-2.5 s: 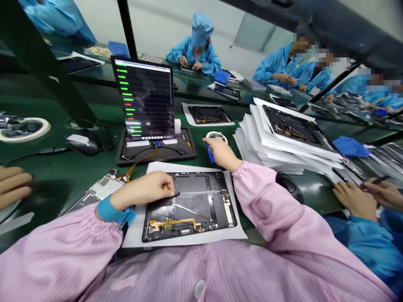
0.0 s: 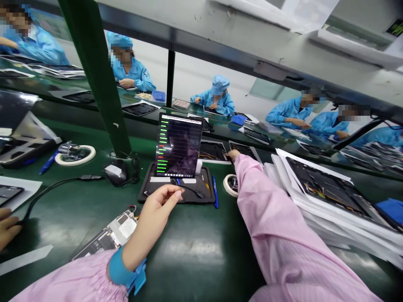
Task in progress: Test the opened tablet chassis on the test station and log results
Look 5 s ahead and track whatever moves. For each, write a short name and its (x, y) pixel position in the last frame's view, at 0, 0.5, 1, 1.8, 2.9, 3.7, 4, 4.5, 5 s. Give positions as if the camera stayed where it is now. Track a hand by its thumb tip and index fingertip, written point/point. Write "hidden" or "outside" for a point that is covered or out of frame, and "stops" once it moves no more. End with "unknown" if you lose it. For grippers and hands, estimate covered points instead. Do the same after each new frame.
opened black tablet chassis: hidden (236, 126) (237, 241) (209, 268) stops
white backing sheet: hidden (238, 134) (230, 247) (204, 268) stops
orange flex ribbon cable: (140, 215) (135, 220) (139, 218) (144, 215) (145, 215) (149, 211) (147, 218) stops
black test cable with plug: hidden hidden hidden (276, 256) (276, 256) (276, 256) (276, 256) (266, 251) (257, 246)
left hand: (182, 192)/(182, 191) (181, 191)/(180, 190) (167, 184)/(169, 178) (181, 248)/(183, 248) (181, 252)/(185, 254) (191, 249)/(189, 245) (180, 176)/(181, 160) (223, 214)/(219, 215) (222, 224)/(214, 221)

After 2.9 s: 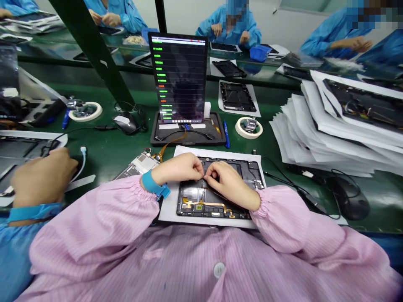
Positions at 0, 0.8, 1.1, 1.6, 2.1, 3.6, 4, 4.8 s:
black test cable with plug: (288, 184) (288, 184) (288, 184) (279, 180) (271, 177) (268, 189) (275, 187) (272, 191)
left hand: (197, 177)/(202, 180) (206, 175)/(205, 174) (188, 116)/(188, 98) (236, 148)/(233, 150) (235, 160)/(227, 160) (244, 161)/(227, 164) (243, 162)/(225, 165) (242, 163)/(224, 166)
right hand: (207, 177)/(209, 178) (209, 172)/(209, 171) (210, 173)/(210, 170) (263, 158)/(258, 155) (275, 179)/(271, 177) (272, 193)/(264, 190) (278, 191)/(271, 181) (283, 193)/(270, 190)

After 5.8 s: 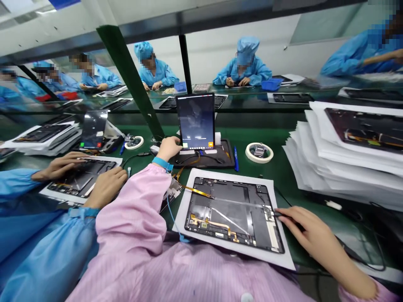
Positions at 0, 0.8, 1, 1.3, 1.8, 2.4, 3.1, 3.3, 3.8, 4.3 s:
black test cable with plug: (279, 213) (279, 213) (279, 212) (280, 213) (281, 213) (281, 213) (295, 212) hidden hidden hidden
left hand: (182, 145)/(180, 142) (184, 128)/(180, 130) (181, 120)/(183, 124) (196, 120)/(183, 113) (197, 119)/(181, 108) (210, 138)/(206, 124) (249, 184)/(238, 187) stops
right hand: (282, 219)/(276, 213) (281, 219)/(276, 211) (281, 218)/(276, 212) (281, 218)/(276, 211) (282, 218)/(275, 211) (282, 218)/(276, 211) (279, 209)/(284, 208) (278, 192)/(274, 180) (290, 193)/(287, 188) (283, 216)/(281, 217)

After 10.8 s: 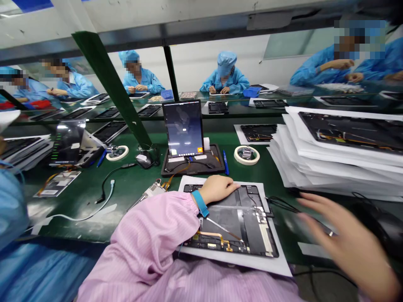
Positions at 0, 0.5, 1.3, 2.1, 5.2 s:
blue pen: (225, 163) (225, 163) (269, 149) (284, 204) (227, 157)
left hand: (241, 185)/(230, 192) (241, 188)/(232, 190) (176, 153)/(168, 149) (206, 207)/(197, 210) (199, 165)/(202, 167)
right hand: (305, 218)/(297, 203) (276, 212)/(270, 205) (255, 160)/(247, 158) (260, 199)/(265, 204) unknown

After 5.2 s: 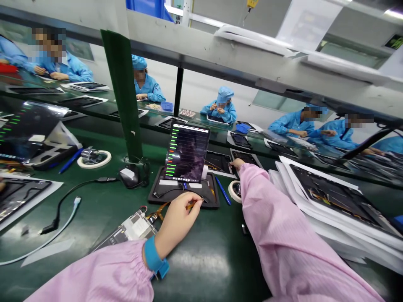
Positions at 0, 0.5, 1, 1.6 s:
opened black tablet chassis: hidden (220, 145) (266, 236) (213, 263)
white backing sheet: hidden (222, 158) (252, 259) (207, 272)
left hand: (200, 201)/(202, 204) (199, 199)/(199, 200) (183, 184)/(183, 183) (194, 239)/(195, 242)

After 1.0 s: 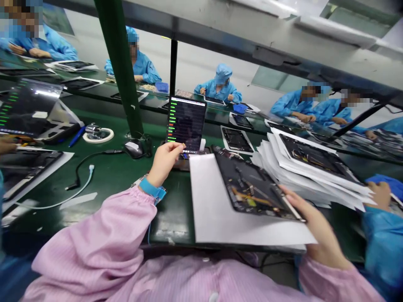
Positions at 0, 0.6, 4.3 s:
opened black tablet chassis: (255, 186) (212, 207) (212, 207)
white backing sheet: (242, 201) (207, 212) (207, 212)
orange flex ribbon cable: (164, 175) (164, 175) (182, 190)
left hand: (185, 146)/(185, 147) (196, 191)/(198, 194) unknown
right hand: (286, 193)/(279, 185) (204, 198)/(204, 196) (257, 209)/(253, 208)

